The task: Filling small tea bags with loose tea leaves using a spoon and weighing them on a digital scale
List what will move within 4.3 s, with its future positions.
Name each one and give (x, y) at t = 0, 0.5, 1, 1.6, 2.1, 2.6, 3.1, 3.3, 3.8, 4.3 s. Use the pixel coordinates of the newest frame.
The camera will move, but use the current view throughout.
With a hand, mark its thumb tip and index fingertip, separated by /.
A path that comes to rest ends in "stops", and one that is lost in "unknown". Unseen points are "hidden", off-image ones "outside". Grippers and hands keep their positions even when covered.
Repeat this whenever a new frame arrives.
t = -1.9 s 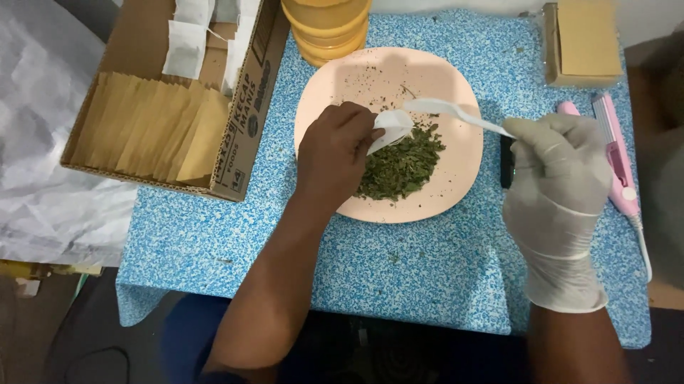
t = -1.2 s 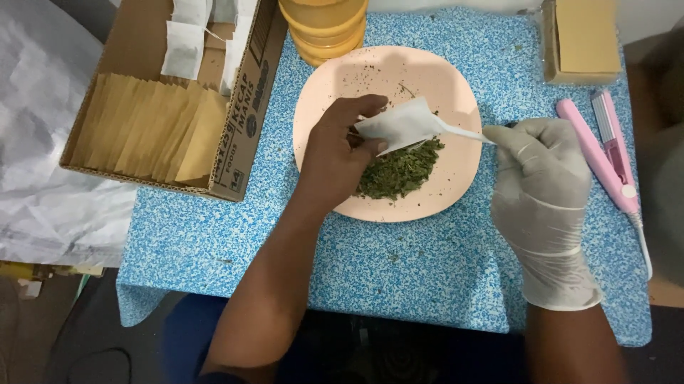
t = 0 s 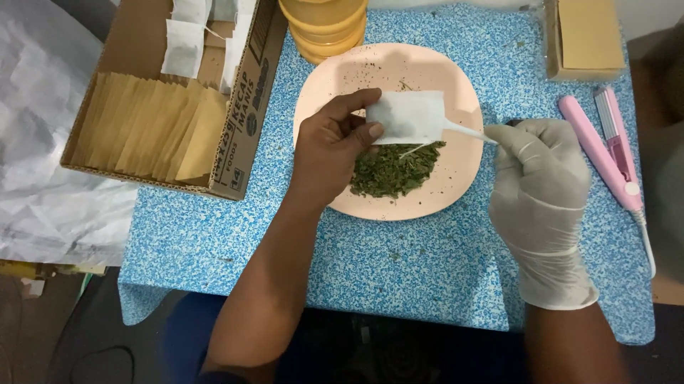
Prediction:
white tea bag: (406, 117) (400, 123) (402, 121) (401, 128) (397, 134) (395, 131) (370, 106) (357, 93) (344, 83) (381, 106)
white plastic spoon: (449, 126) (438, 136) (444, 131) (440, 139) (437, 147) (435, 143) (441, 132) (449, 125) (424, 133) (406, 149)
left hand: (378, 128)/(377, 95) (376, 122)/(376, 97) (371, 119)/(376, 95) (369, 116)/(374, 94) (369, 116)/(378, 100) (374, 121)/(374, 99) (349, 104)/(338, 75) (343, 100)/(326, 69) (331, 97)/(330, 90) (364, 110)/(365, 107)
right hand: (508, 140)/(492, 128) (491, 145)/(478, 136) (499, 144)/(483, 131) (494, 149)/(477, 139) (486, 154)/(466, 145) (485, 154)/(468, 142) (496, 153)/(480, 138) (505, 150)/(487, 137) (490, 150)/(473, 135) (440, 158)/(441, 148)

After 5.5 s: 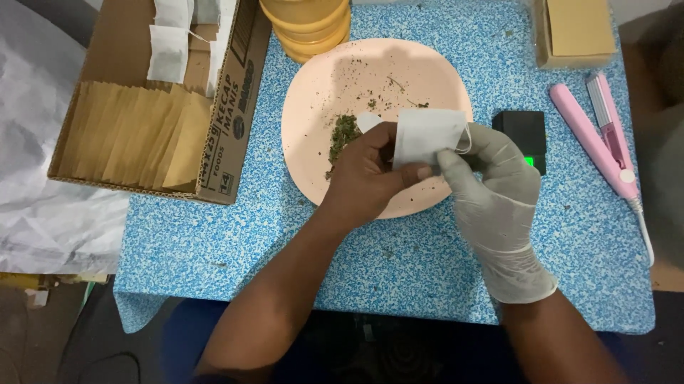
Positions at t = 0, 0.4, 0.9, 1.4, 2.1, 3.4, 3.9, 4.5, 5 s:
white tea bag: (430, 139) (417, 131) (436, 141) (425, 152) (462, 127) (534, 119) stops
left hand: (445, 161)/(430, 142) (427, 158)/(418, 147) (426, 170)/(436, 141) (414, 147)/(416, 151) (409, 142)/(414, 125) (408, 142)/(406, 119) stops
right hand: (442, 151)/(456, 133) (443, 157)/(450, 145) (436, 163)/(437, 160) (454, 164)/(446, 153) (479, 147)/(490, 120) (581, 108)/(579, 98) (612, 109)/(609, 95) (608, 109)/(605, 95) (610, 106)/(603, 96)

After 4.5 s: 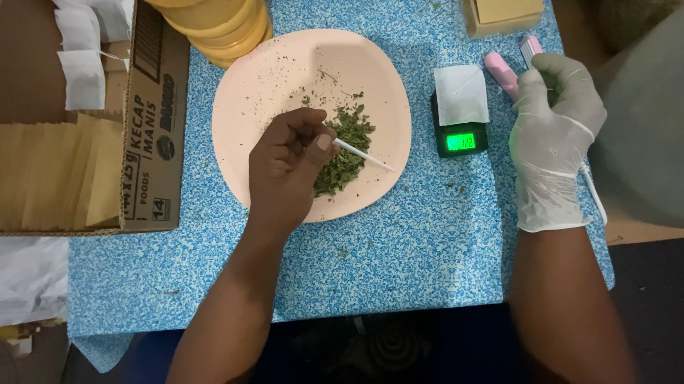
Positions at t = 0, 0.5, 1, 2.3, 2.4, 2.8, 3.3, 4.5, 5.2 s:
white tea bag: (461, 95) (461, 95) (461, 95) (461, 95) (461, 95) (460, 95) (458, 74) (240, 122) (245, 124)
white plastic spoon: (352, 148) (352, 148) (352, 148) (352, 148) (352, 148) (352, 148) (352, 148) (328, 141) (345, 113)
left hand: (326, 139)/(323, 116) (327, 139)/(324, 117) (327, 139)/(324, 117) (327, 139)/(323, 117) (327, 139)/(324, 118) (326, 139)/(323, 118) (322, 138)/(318, 115) (231, 119)/(230, 109) (235, 122)/(239, 109)
right hand: (529, 74)/(522, 60) (531, 71)/(523, 61) (530, 75)/(527, 61) (496, 88)/(497, 74) (493, 89)/(496, 74) (481, 94)/(490, 80) (490, 88)/(490, 61) (354, 155)/(354, 144) (378, 125)/(377, 114)

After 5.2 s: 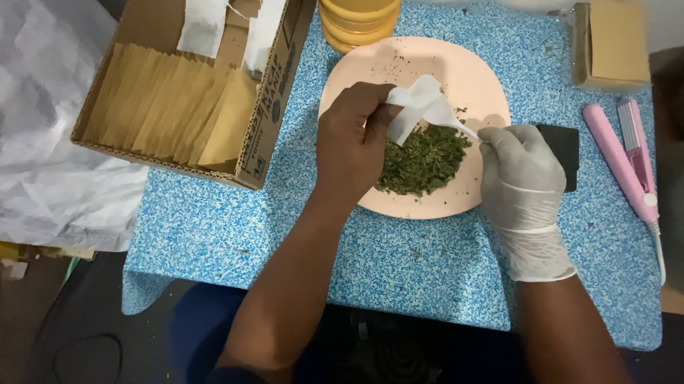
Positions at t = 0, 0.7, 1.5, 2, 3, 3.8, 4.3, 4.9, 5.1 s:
white tea bag: (411, 108) (412, 108) (411, 108) (411, 108) (412, 107) (412, 112) (433, 138) stops
white plastic spoon: (454, 123) (471, 112) (456, 124) (453, 124) (442, 138) (460, 125) (495, 103) (482, 108) (484, 107)
left hand: (392, 104)/(399, 92) (394, 103)/(402, 93) (391, 103)/(401, 95) (393, 103)/(400, 93) (394, 102)/(401, 95) (394, 106)/(401, 97) (418, 127)/(418, 141) (422, 125)/(406, 150) (418, 123)/(402, 150)
right hand: (487, 142)/(487, 132) (504, 128)/(505, 120) (497, 140)/(490, 133) (490, 137)/(484, 131) (482, 145)/(473, 141) (503, 139)/(494, 134) (546, 132)/(525, 134) (533, 129)/(521, 128) (538, 129)/(525, 128)

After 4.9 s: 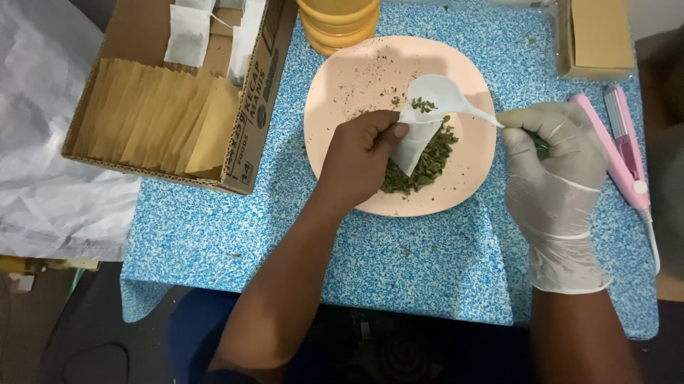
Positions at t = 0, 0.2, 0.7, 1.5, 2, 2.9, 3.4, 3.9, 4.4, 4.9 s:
white tea bag: (417, 141) (415, 139) (414, 134) (400, 112) (417, 123) (579, 108) (567, 121) (561, 126) stops
white plastic spoon: (461, 105) (463, 103) (463, 104) (452, 115) (440, 149) stops
left hand: (401, 124)/(386, 150) (397, 122)/(383, 149) (397, 121)/(378, 146) (388, 114)/(386, 128) (405, 120)/(400, 119) (428, 137)/(430, 106) (432, 141)/(435, 116) (435, 143)/(437, 117) (431, 137)/(431, 113) (428, 138)/(431, 115)
right hand: (509, 123)/(497, 123) (514, 123)/(502, 122) (518, 119)/(507, 123) (492, 132)/(484, 126) (441, 147)/(455, 123) (583, 131)/(613, 93) (574, 139)/(608, 104) (570, 134)/(599, 113) (657, 120)/(657, 107) (653, 123)/(660, 106)

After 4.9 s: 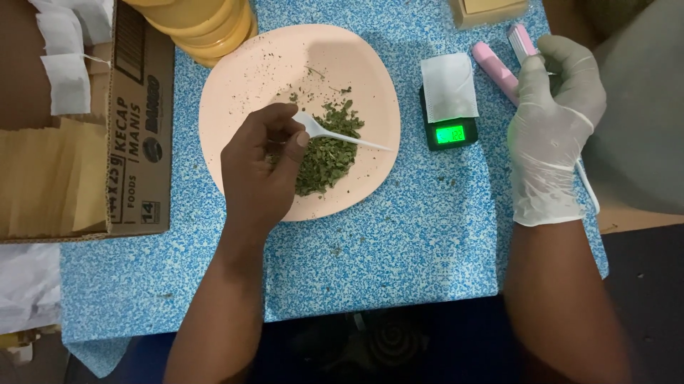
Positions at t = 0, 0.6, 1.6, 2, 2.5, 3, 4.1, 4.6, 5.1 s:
white tea bag: (449, 87) (449, 87) (447, 87) (450, 85) (431, 74) (311, 137) (292, 124) stops
left hand: (302, 136)/(296, 111) (304, 135)/(297, 111) (304, 136)/(297, 113) (304, 135)/(298, 114) (321, 143)/(314, 113) (311, 144)/(309, 116) (292, 132)/(289, 112) stops
right hand: (534, 61)/(536, 41) (531, 57)/(528, 46) (466, 90)/(477, 70) (466, 94)/(478, 72) (440, 104)/(473, 55) (413, 130)/(413, 94) (475, 110)/(460, 80) stops

